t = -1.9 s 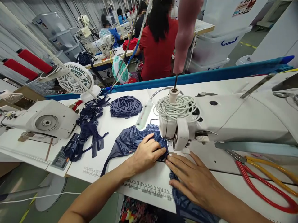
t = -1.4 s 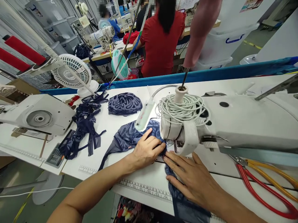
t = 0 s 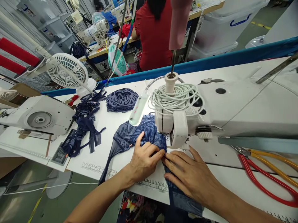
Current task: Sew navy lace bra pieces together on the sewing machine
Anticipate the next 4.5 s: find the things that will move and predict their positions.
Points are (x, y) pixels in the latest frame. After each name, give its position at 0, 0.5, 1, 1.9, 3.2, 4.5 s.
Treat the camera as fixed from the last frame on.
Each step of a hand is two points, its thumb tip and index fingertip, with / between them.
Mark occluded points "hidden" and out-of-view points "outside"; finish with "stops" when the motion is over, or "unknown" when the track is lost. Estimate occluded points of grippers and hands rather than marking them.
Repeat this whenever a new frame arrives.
navy lace bra: (149, 136) (149, 135) (150, 132) (150, 130) (146, 134) (136, 133)
left hand: (158, 152)/(165, 151) (159, 155)/(166, 151) (157, 147)/(163, 147) (155, 144)/(163, 145) (161, 146)/(164, 141) (159, 146)/(164, 145)
right hand: (166, 170)/(160, 160) (168, 171)/(163, 162) (169, 164)/(162, 154) (170, 161)/(160, 153) (175, 159)/(164, 151) (180, 162)/(162, 156)

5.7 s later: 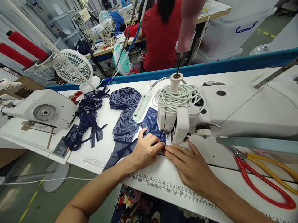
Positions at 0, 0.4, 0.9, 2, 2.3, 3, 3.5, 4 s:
navy lace bra: (135, 129) (134, 130) (133, 126) (120, 143) (107, 149) (130, 166) (141, 168) (141, 155)
left hand: (157, 146)/(164, 144) (153, 150)/(164, 147) (152, 138)/(161, 137) (108, 172)/(114, 171) (130, 170)/(113, 152) (136, 122)/(140, 125) (162, 155)/(156, 130) (163, 144)/(161, 128)
right hand: (177, 160)/(161, 153) (182, 151)/(164, 142) (183, 149)/(167, 141) (126, 152)/(115, 156) (114, 147)/(107, 152) (151, 161)/(151, 149) (165, 167)/(161, 167) (167, 159)/(161, 155)

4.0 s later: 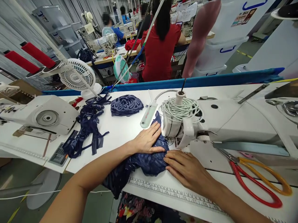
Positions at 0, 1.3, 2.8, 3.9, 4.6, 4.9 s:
navy lace bra: (144, 161) (141, 155) (131, 151) (140, 132) (144, 134) (143, 132)
left hand: (165, 150)/(162, 135) (157, 143)/(162, 139) (116, 137)/(127, 135) (168, 152)/(164, 138) (159, 151)/(164, 145) (158, 149)/(164, 143)
right hand: (170, 165)/(164, 161) (168, 168)/(162, 154) (156, 159)/(152, 154) (167, 172)/(161, 163) (171, 154)/(164, 145) unknown

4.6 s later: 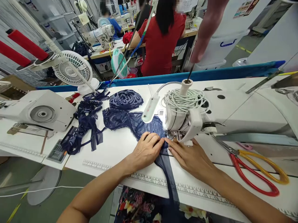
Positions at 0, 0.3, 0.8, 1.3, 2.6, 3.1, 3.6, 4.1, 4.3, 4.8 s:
navy lace bra: (144, 129) (143, 127) (142, 126) (139, 125) outside (170, 203) (177, 194) (168, 177) (166, 174) (173, 178)
left hand: (160, 146)/(165, 139) (159, 144)/(165, 137) (159, 141)/(165, 134) (154, 144)/(161, 136) unknown

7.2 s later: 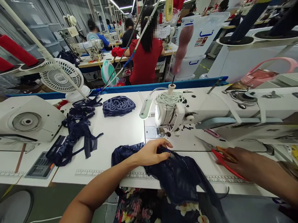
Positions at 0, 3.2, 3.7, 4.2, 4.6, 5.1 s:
navy lace bra: (165, 170) (174, 194) (159, 197) (161, 199) (164, 208) (164, 214)
red and yellow handled scissors: (221, 155) hidden (192, 190) (195, 196) (197, 202) (204, 201)
left hand: (170, 156)/(174, 149) (155, 168)/(154, 169) (164, 181)/(162, 179) (168, 185)/(166, 184) (175, 197)/(173, 195) (176, 205)/(173, 199)

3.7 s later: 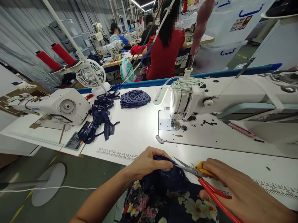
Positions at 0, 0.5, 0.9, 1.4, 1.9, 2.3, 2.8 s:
navy lace bra: (168, 178) (170, 179) (173, 188) (172, 194) (165, 212) outside (174, 176)
red and yellow handled scissors: (206, 180) (210, 186) (211, 191) (220, 193) (266, 163) stops
left hand: (175, 165)/(173, 165) (178, 168)/(177, 169) (185, 180)/(183, 179) (185, 188)/(183, 184) (150, 212)/(154, 210) outside/(180, 221) (140, 150)/(140, 150)
right hand: (200, 187)/(200, 176) (202, 190)/(211, 194) (203, 195)/(213, 201) (212, 192)/(222, 202) (225, 171)/(214, 160) outside (215, 174)/(212, 167)

